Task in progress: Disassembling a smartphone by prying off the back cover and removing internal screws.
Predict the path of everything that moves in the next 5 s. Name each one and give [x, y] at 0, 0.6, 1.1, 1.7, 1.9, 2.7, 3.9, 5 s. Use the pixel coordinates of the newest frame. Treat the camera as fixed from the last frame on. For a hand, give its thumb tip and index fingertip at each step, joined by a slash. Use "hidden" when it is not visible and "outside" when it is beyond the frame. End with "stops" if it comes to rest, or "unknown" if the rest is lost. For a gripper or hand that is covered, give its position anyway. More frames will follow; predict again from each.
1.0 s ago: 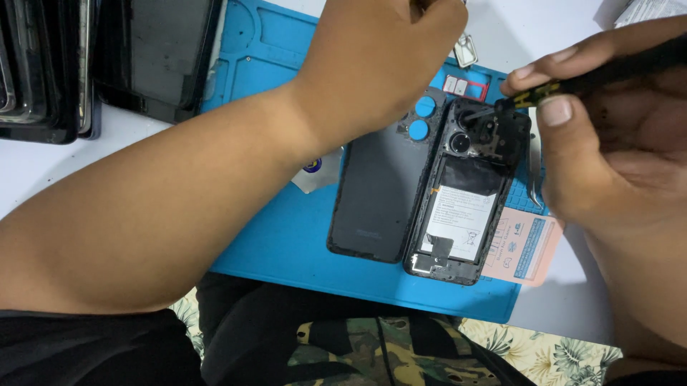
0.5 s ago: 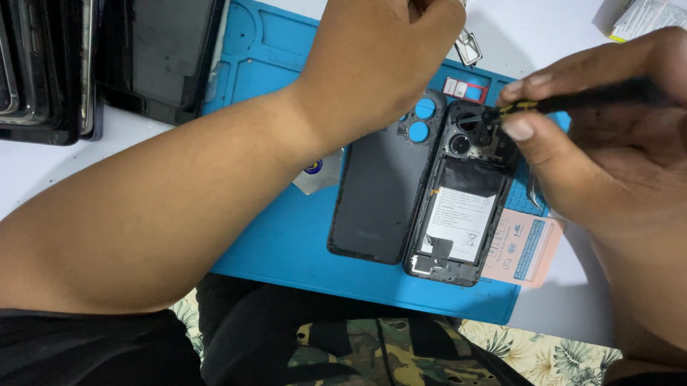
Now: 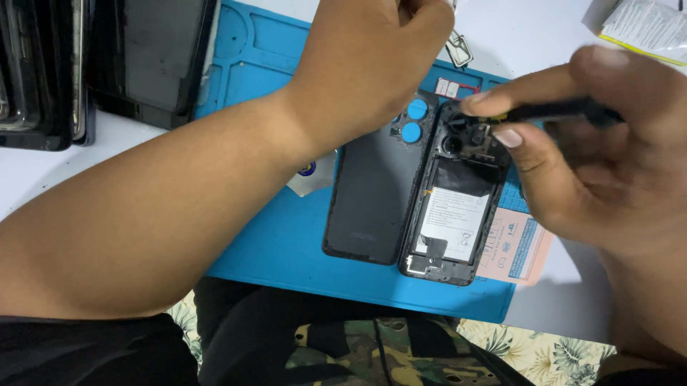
black and yellow precision screwdriver: [540, 112] [563, 97] [559, 103] [569, 91] [561, 110] [575, 87] [597, 63] [587, 62]
metal key ring with SIM ejector pins: [457, 44] [459, 43] [461, 42] [463, 45] [462, 46] [452, 66] hidden [454, 85]
left hand: [428, 18]/[390, 38] [434, 12]/[390, 33] [434, 15]/[395, 34] [435, 19]/[400, 39] [436, 15]/[404, 40] [438, 29]/[429, 34] [444, 60]/[470, 29] [441, 44]/[473, 16]
right hand: [512, 135]/[594, 55] [542, 121]/[666, 13] [525, 129]/[659, 25] [558, 104]/[678, 12] [536, 128]/[683, 30] [554, 100]/outside [597, 65]/[592, 42] [580, 60]/[572, 42]

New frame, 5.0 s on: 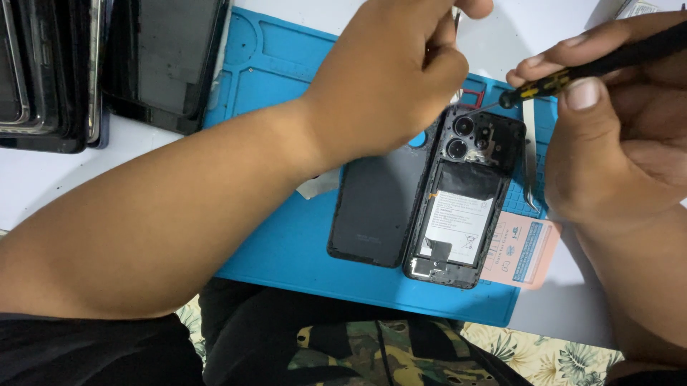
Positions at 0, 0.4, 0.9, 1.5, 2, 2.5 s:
black and yellow precision screwdriver: [586, 71] [581, 70] [560, 97] [557, 97] [567, 94] [577, 82]
right hand: [579, 69]/[571, 51] [563, 66]/[563, 62] [512, 106]/[646, 55] [545, 99]/[644, 53] [545, 96]/[669, 53] [563, 94]/[678, 21]

